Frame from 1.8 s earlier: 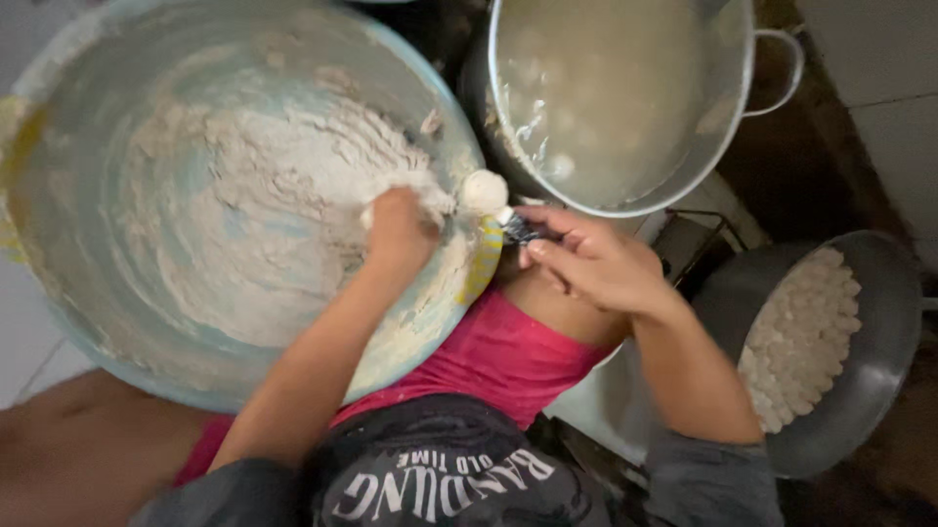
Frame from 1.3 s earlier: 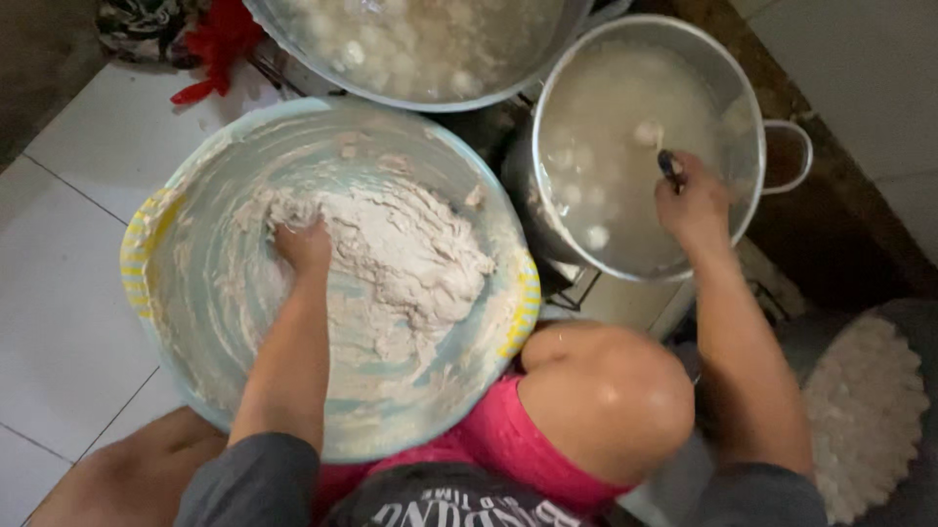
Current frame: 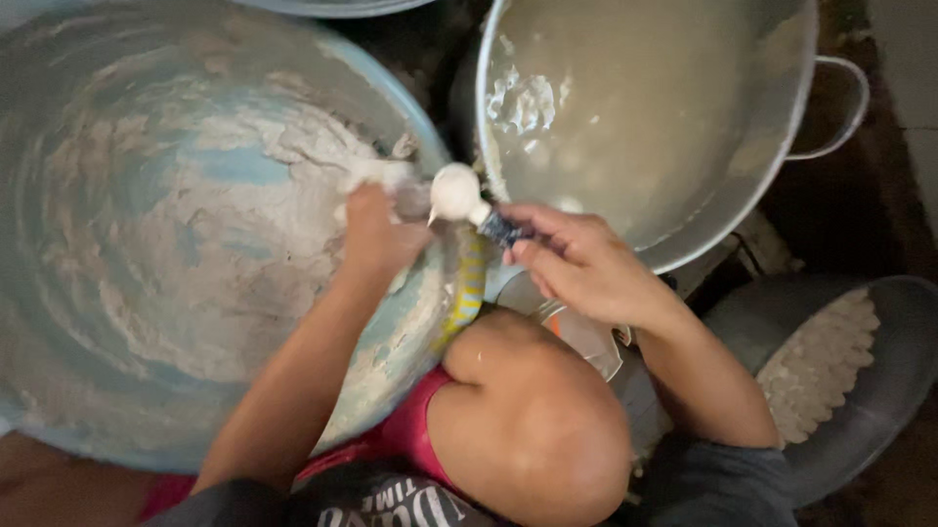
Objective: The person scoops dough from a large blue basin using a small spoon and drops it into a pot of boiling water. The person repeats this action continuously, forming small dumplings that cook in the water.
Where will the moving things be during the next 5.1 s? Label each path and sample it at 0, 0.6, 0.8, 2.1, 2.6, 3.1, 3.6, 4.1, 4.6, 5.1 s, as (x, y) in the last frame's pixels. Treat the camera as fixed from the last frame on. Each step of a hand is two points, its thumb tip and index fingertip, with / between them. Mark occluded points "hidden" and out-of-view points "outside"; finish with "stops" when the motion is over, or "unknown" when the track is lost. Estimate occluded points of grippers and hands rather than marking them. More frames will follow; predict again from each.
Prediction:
small white spoon with black handle: (491, 221) (498, 231) (489, 248) (495, 252) (558, 158) (493, 248) (630, 136) (600, 177) (494, 262) (625, 164)
mass of pale sticky dough: (315, 183) (327, 191) (332, 190) (339, 187) (322, 186) (332, 186) (335, 197) (322, 192) (320, 183) (309, 181)
left hand: (430, 220)/(416, 203) (439, 223)/(427, 210) (460, 237)/(449, 214) (460, 239)/(446, 230) (413, 209)/(401, 194) (469, 238)/(457, 227) (342, 249)/(329, 244) (442, 214)/(428, 214) (447, 231)/(440, 217) (420, 210)/(409, 218)
right hand: (524, 248)/(500, 208) (538, 267)/(521, 218) (514, 280)/(494, 228) (518, 278)/(501, 240) (578, 187)/(572, 148) (522, 278)/(502, 235) (627, 173)/(631, 132) (613, 217)/(611, 194) (528, 284)/(502, 252) (624, 202)/(624, 164)

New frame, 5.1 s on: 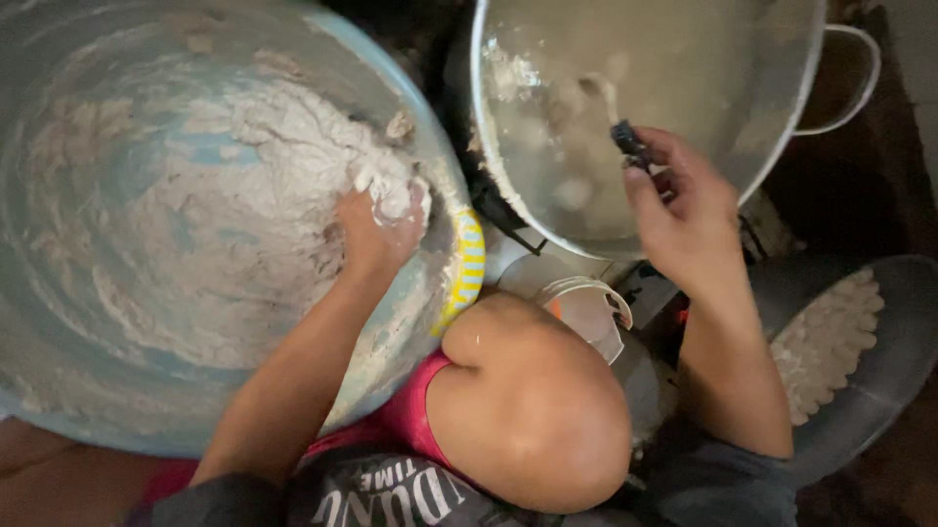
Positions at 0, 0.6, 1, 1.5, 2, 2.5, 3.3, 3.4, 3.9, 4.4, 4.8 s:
small white spoon with black handle: (624, 136) (488, 230) (629, 74) (501, 222) (499, 215) (558, 184) (563, 141) (599, 99) (594, 125) (487, 206) (616, 80)
mass of pale sticky dough: (300, 161) (296, 159) (329, 173) (309, 172) (304, 167) (302, 170) (323, 181) (325, 178) (302, 159) (298, 158) (284, 166)
left hand: (415, 191)/(404, 199) (424, 196)/(405, 178) (369, 138)/(316, 130) (454, 210)/(434, 204) (421, 186)/(401, 167) (428, 191)/(412, 207) (339, 213)/(322, 208) (356, 212)/(340, 206) (439, 187)/(415, 187) (437, 197)/(416, 173) (419, 181)/(401, 183)
right hand: (623, 176)/(623, 136) (520, 251)/(493, 217) (638, 117)/(655, 69) (538, 252)/(523, 213) (534, 238)/(507, 207) (571, 219)/(562, 177) (578, 175)/(562, 136) (598, 143)/(600, 91) (604, 175)/(596, 141) (520, 227)/(496, 189) (609, 131)/(613, 80)

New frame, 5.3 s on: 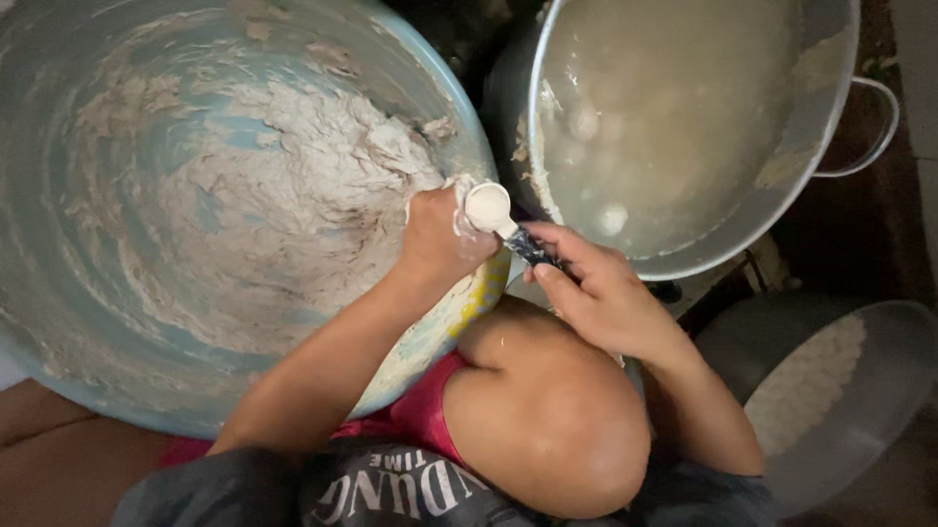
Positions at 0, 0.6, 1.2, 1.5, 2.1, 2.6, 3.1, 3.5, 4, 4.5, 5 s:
small white spoon with black handle: (517, 240) (721, 161) (520, 253) (576, 239) (730, 188) (529, 258) (649, 230) (542, 257) (542, 266) (691, 185) (536, 255)
mass of pale sticky dough: (337, 158) (332, 191) (354, 175) (357, 195) (341, 177) (356, 176) (350, 175) (356, 175) (347, 167) (370, 166) (372, 161)
left hand: (490, 225)/(480, 212) (414, 137)/(392, 128) (477, 241)/(472, 218) (285, 150)/(265, 123) (428, 226)/(427, 209) (482, 246)/(476, 232) (445, 214)/(425, 202) (476, 241)/(462, 221) (386, 193)/(367, 185) (425, 214)/(408, 220) (491, 245)/(479, 243)
right hand: (540, 269)/(523, 226) (705, 198)/(721, 169) (545, 279)/(528, 239) (600, 266)/(583, 227) (710, 222)/(730, 197) (551, 286)/(534, 242) (656, 261)/(660, 221) (578, 287)/(569, 242) (574, 283)/(548, 256) (701, 222)/(717, 195) (563, 287)/(553, 248)

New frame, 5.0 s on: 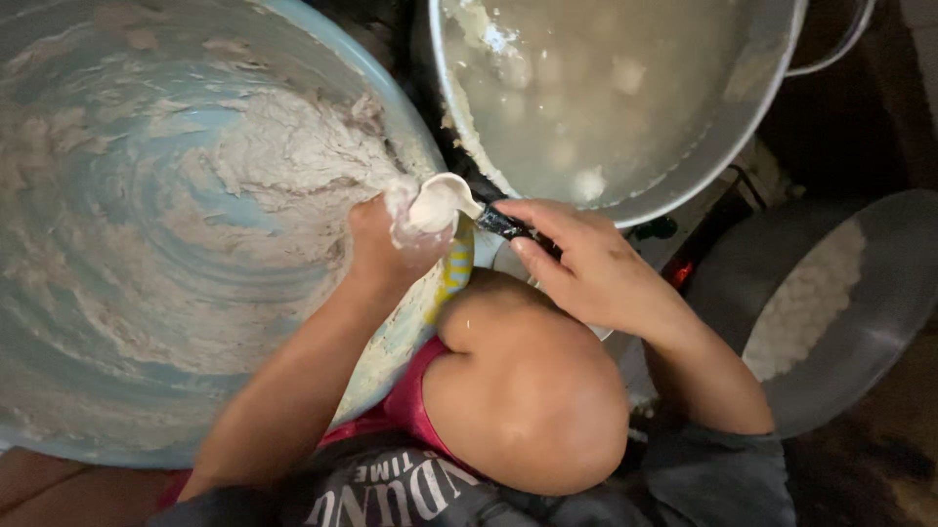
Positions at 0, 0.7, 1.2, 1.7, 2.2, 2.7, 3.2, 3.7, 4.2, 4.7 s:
small white spoon with black handle: (488, 218) (664, 128) (485, 234) (645, 57) (518, 178) (467, 199) (590, 57) (467, 211) (582, 25) (502, 166)
mass of pale sticky dough: (300, 151) (298, 153) (293, 152) (312, 168) (277, 147) (273, 146) (277, 148) (280, 146) (312, 158) (276, 137)
left hand: (450, 215)/(437, 215) (417, 207)/(402, 202) (456, 226)/(441, 208) (379, 251)/(369, 253) (425, 170)/(401, 173) (425, 187)/(402, 174) (411, 172)/(393, 183) (440, 195)/(421, 187) (278, 164)/(291, 141) (425, 169)/(403, 178)
right hand: (523, 246)/(504, 206) (653, 174)/(654, 138) (517, 256)/(484, 218) (642, 103)/(651, 51) (556, 205)/(533, 179) (507, 220)/(471, 182) (594, 115)/(582, 81) (497, 235)/(463, 198) (589, 76)/(591, 26) (547, 192)/(533, 152)

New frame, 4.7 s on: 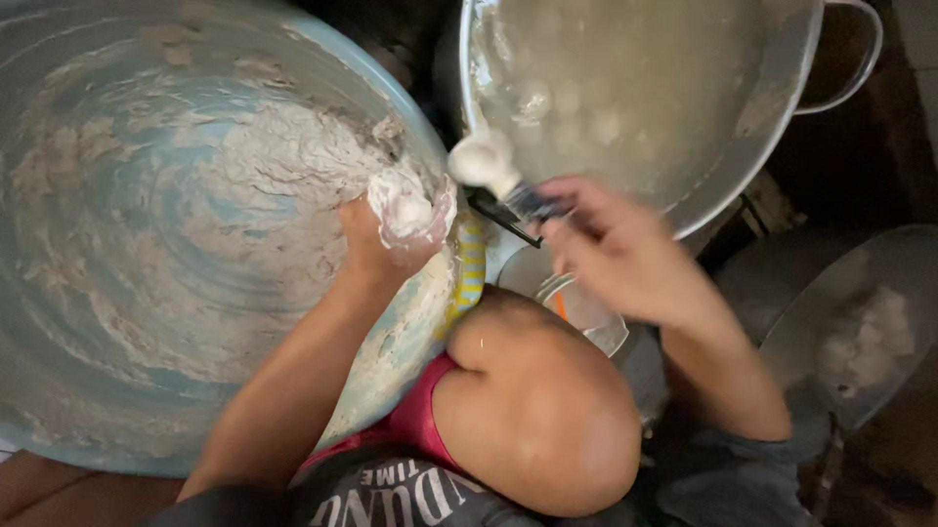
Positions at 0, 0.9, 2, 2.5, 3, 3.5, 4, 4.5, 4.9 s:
small white spoon with black handle: (519, 196) (587, 105) (630, 77) (565, 169) (482, 246) (617, 131) (493, 232) (537, 148) (609, 87)
mass of pale sticky dough: (300, 158) (296, 167) (319, 175) (294, 183) (300, 181) (296, 172) (296, 176) (304, 175) (285, 177)
left hand: (441, 193)/(419, 201) (422, 190)/(408, 199) (334, 223)/(316, 223) (438, 190)/(423, 187) (449, 219)/(443, 206) (404, 185)/(392, 186) (447, 220)/(434, 210) (417, 222)/(391, 209) (422, 204)/(412, 207)
right hand: (561, 223)/(549, 184) (602, 156)/(593, 118) (630, 112)/(652, 73) (570, 210)/(568, 174) (511, 269)/(485, 223) (623, 170)/(632, 115) (520, 261)/(506, 215) (558, 191)/(543, 150) (595, 141)/(601, 106)

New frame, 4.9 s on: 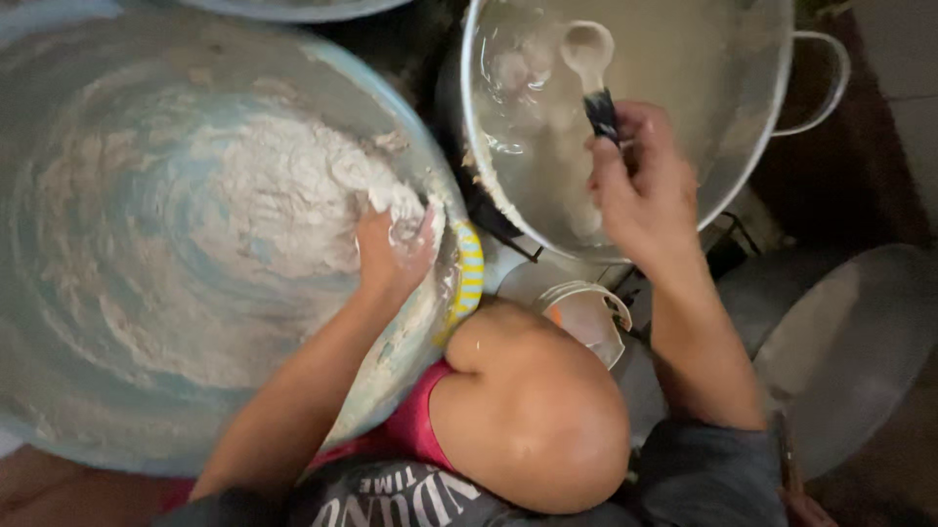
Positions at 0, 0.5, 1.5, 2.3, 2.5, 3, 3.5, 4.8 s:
small white spoon with black handle: (599, 105) (476, 248) (554, 196) (470, 251) (471, 256) (655, 124) (489, 256) (497, 262)
left hand: (423, 215)/(414, 218) (453, 236)/(439, 219) (408, 183)/(373, 181) (451, 246)/(435, 233) (442, 236)/(418, 213) (416, 217)/(407, 207) (460, 247)/(449, 239) (466, 256)/(455, 240)
right hand: (586, 155)/(593, 123) (502, 269)/(480, 237) (570, 233)/(566, 191) (500, 278)/(475, 233) (508, 274)/(477, 243) (657, 157)/(667, 118) (517, 281)/(496, 240) (522, 284)/(497, 246)

